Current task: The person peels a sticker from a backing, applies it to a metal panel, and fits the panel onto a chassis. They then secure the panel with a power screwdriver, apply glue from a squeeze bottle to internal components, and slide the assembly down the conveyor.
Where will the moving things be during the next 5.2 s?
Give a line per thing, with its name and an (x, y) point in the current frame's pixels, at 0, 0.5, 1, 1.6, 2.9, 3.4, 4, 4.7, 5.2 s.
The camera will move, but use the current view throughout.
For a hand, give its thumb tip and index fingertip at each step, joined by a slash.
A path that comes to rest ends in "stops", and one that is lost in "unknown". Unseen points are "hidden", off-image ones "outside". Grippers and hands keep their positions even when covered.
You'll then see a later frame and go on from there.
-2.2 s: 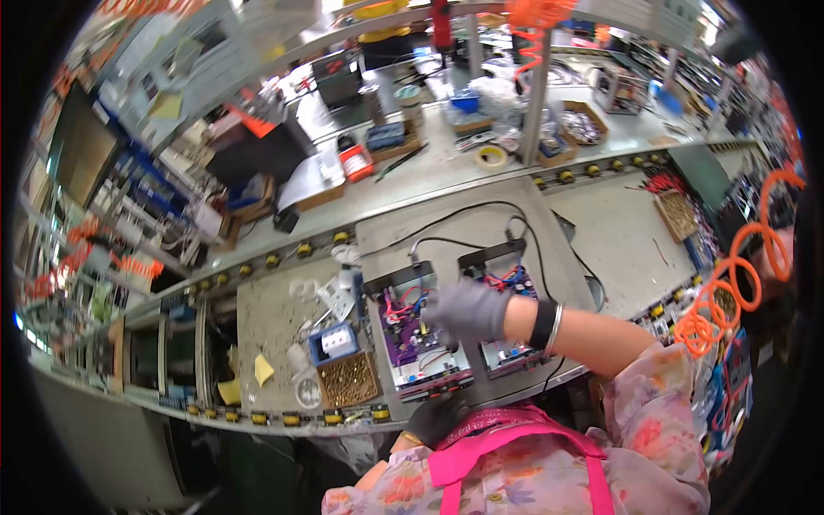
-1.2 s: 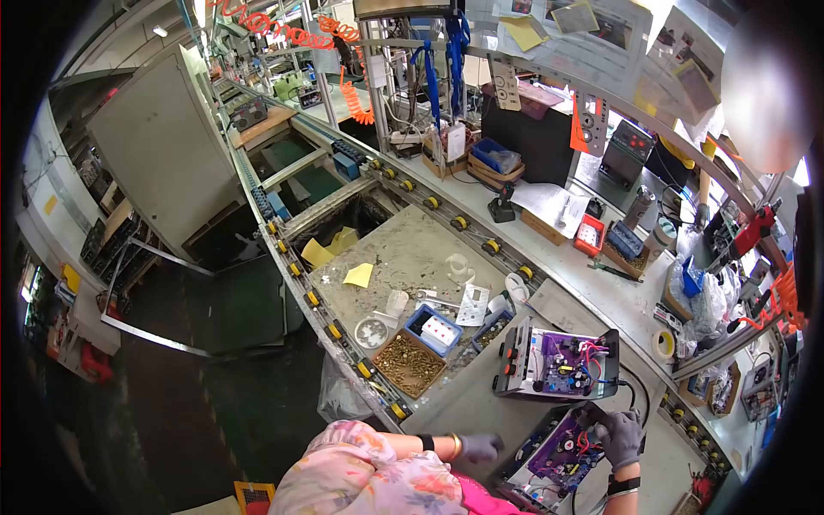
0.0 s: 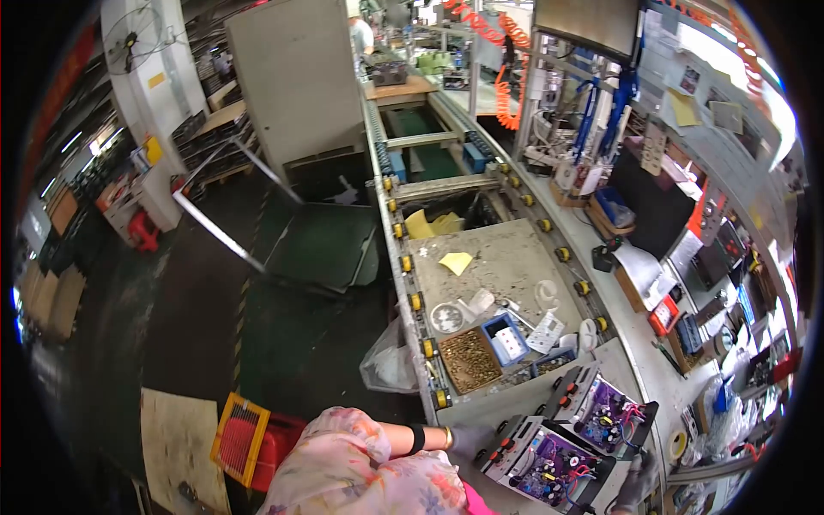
open chassis with purple circuit board: (603, 412) (603, 412) (603, 412) (603, 412) (603, 412) (608, 405) (574, 307) (454, 117) (454, 117)
open chassis with purple circuit board: (547, 466) (550, 463) (557, 453) (557, 453) (557, 453) (556, 443) (527, 330) (426, 119) (426, 119)
gray conveyor pallet: (541, 431) (541, 431) (541, 431) (541, 431) (560, 456) (562, 437) (534, 354) (451, 136) (451, 136)
black power cables: hidden hidden hidden (502, 501) outside (523, 498) (508, 388) (414, 143) (414, 143)
left hand: (478, 452)/(494, 429) (495, 453)/(514, 422) unknown
right hand: (637, 460)/(645, 454) (639, 470)/(629, 478) unknown

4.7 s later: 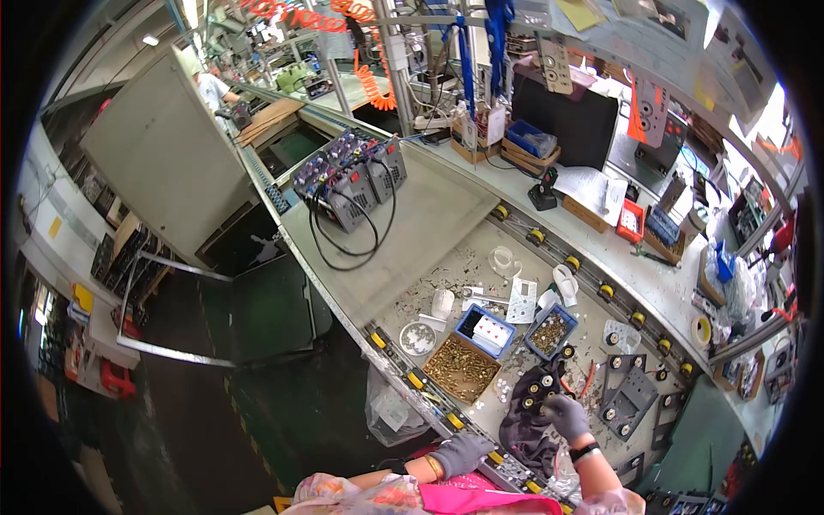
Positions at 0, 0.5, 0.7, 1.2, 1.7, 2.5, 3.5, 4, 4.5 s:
green conveyor pallet: (702, 444) (702, 444) (703, 448) (690, 439) (593, 399) stops
dark chassis with capacitors: outside outside outside outside outside (538, 424) (544, 447) (549, 470) (579, 477)
dark chassis with capacitors: hidden hidden hidden hidden hidden (623, 459) (659, 383) (627, 397) (622, 398)
left hand: (484, 458)/(491, 447) (502, 462)/(511, 454) (499, 457)/(504, 446) (476, 456)/(485, 446) (496, 399)/(502, 385) (518, 404)/(522, 365) (528, 432)/(549, 393) (566, 457)/(581, 421) (484, 372)/(486, 361)
right hand: (546, 413)/(548, 406) (617, 494)/(616, 492) (610, 464)/(607, 459) (595, 443)/(594, 437) (470, 413)/(473, 410) (605, 480)/(619, 470) (648, 374)/(652, 376) (605, 395)/(615, 386) (606, 486)/(624, 472)

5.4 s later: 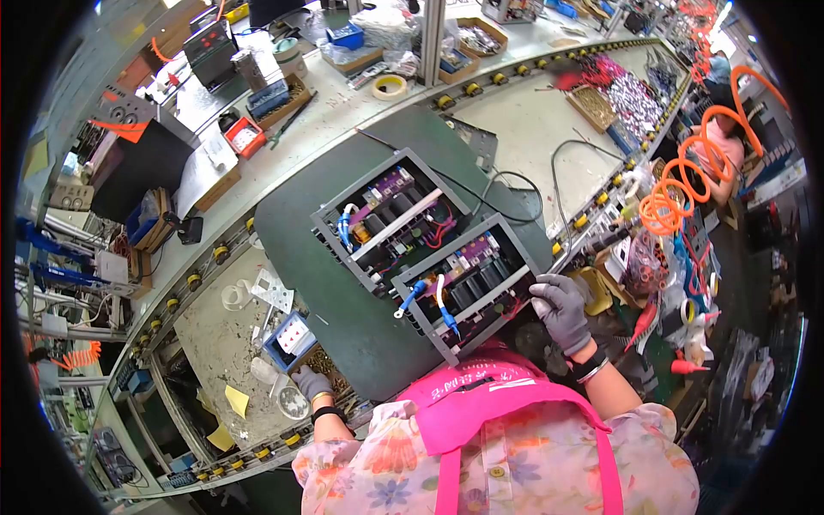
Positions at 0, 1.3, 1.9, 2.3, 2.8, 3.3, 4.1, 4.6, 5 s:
pneumatic screwdriver with orange hose: hidden hidden hidden hidden hidden (675, 247) (650, 270) (636, 227) (640, 215)
left hand: (315, 377)/(305, 369) (357, 335)/(372, 336) (503, 328)/(505, 314) (515, 336)/(514, 326) (525, 342)/(523, 334) (556, 301)/(563, 316) (516, 305)/(534, 324) (431, 326)/(450, 292) (474, 270)/(459, 268)
right hand: (538, 301)/(538, 290) (623, 223)/(642, 224) (600, 229)/(627, 225) (596, 235)/(618, 232) (599, 233)/(614, 224) (666, 258)/(664, 215) (654, 265)/(652, 200) (662, 212)/(649, 164) (650, 204)/(643, 167)

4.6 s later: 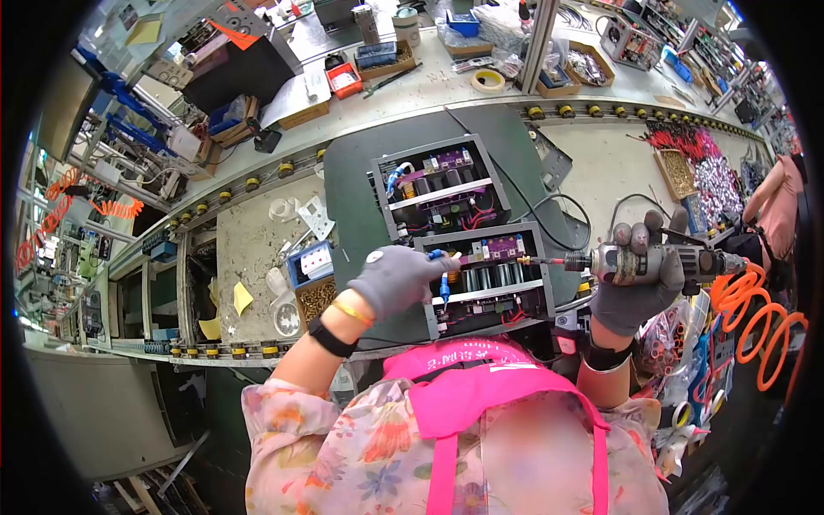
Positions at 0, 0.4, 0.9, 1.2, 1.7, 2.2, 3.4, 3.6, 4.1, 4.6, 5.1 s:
pneumatic screwdriver with orange hose: (644, 264) (656, 261) (628, 240) (611, 233) (574, 223) (572, 225) (556, 218) (558, 204) (580, 240) (590, 267) (574, 280)
left hand: (425, 286)/(454, 262) (487, 257)/(476, 250) (502, 250)/(488, 246) (500, 255)/(489, 250) (505, 260)/(488, 251) (497, 256)/(487, 252) (481, 215)/(476, 211) (430, 248)/(445, 240) (459, 309)/(466, 289) (463, 296)/(471, 301) (458, 286)/(459, 308)
right hand: (674, 258)/(677, 206) (670, 251)/(677, 216) (617, 228)/(642, 198) (579, 223)/(612, 190) (537, 224)/(560, 189) (537, 224)/(558, 193) (517, 224)/(533, 194) (520, 214)/(537, 187) (552, 244)/(562, 210) (557, 270)/(577, 235) (540, 283)/(564, 244)

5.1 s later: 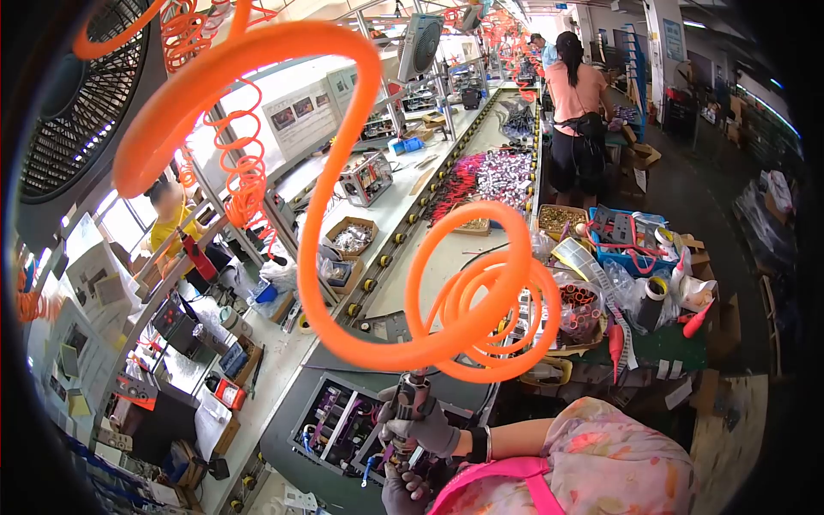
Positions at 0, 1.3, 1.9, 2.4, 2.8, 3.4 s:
pneumatic screwdriver with orange hose: (409, 406) (444, 360) (428, 355) (444, 352) (371, 365) (334, 435)
left hand: (387, 463)/(401, 473) (371, 444)/(368, 442) (394, 424)/(387, 429) (390, 427)/(390, 425) (396, 409)/(397, 418) (372, 440)/(377, 449)
right hand: (392, 428)/(383, 398) (429, 361)/(416, 350) (408, 369)/(408, 345) (424, 357)/(417, 362) (370, 365)/(366, 363) (449, 350)/(449, 342)

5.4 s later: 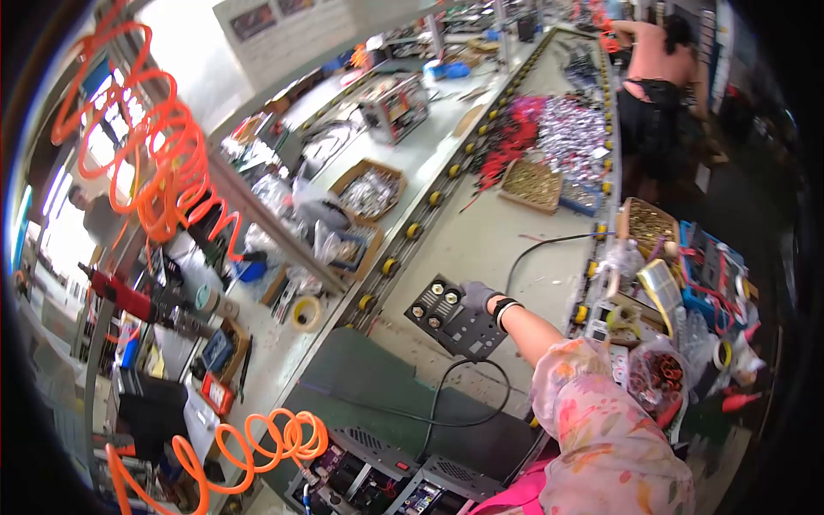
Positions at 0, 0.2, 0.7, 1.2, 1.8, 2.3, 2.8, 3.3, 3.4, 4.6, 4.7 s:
pneumatic screwdriver with orange hose: hidden hidden hidden (340, 504) (354, 512) outside outside outside outside outside outside
dark metal panel with round feet: hidden hidden hidden (493, 307) (445, 303) (435, 309) stops

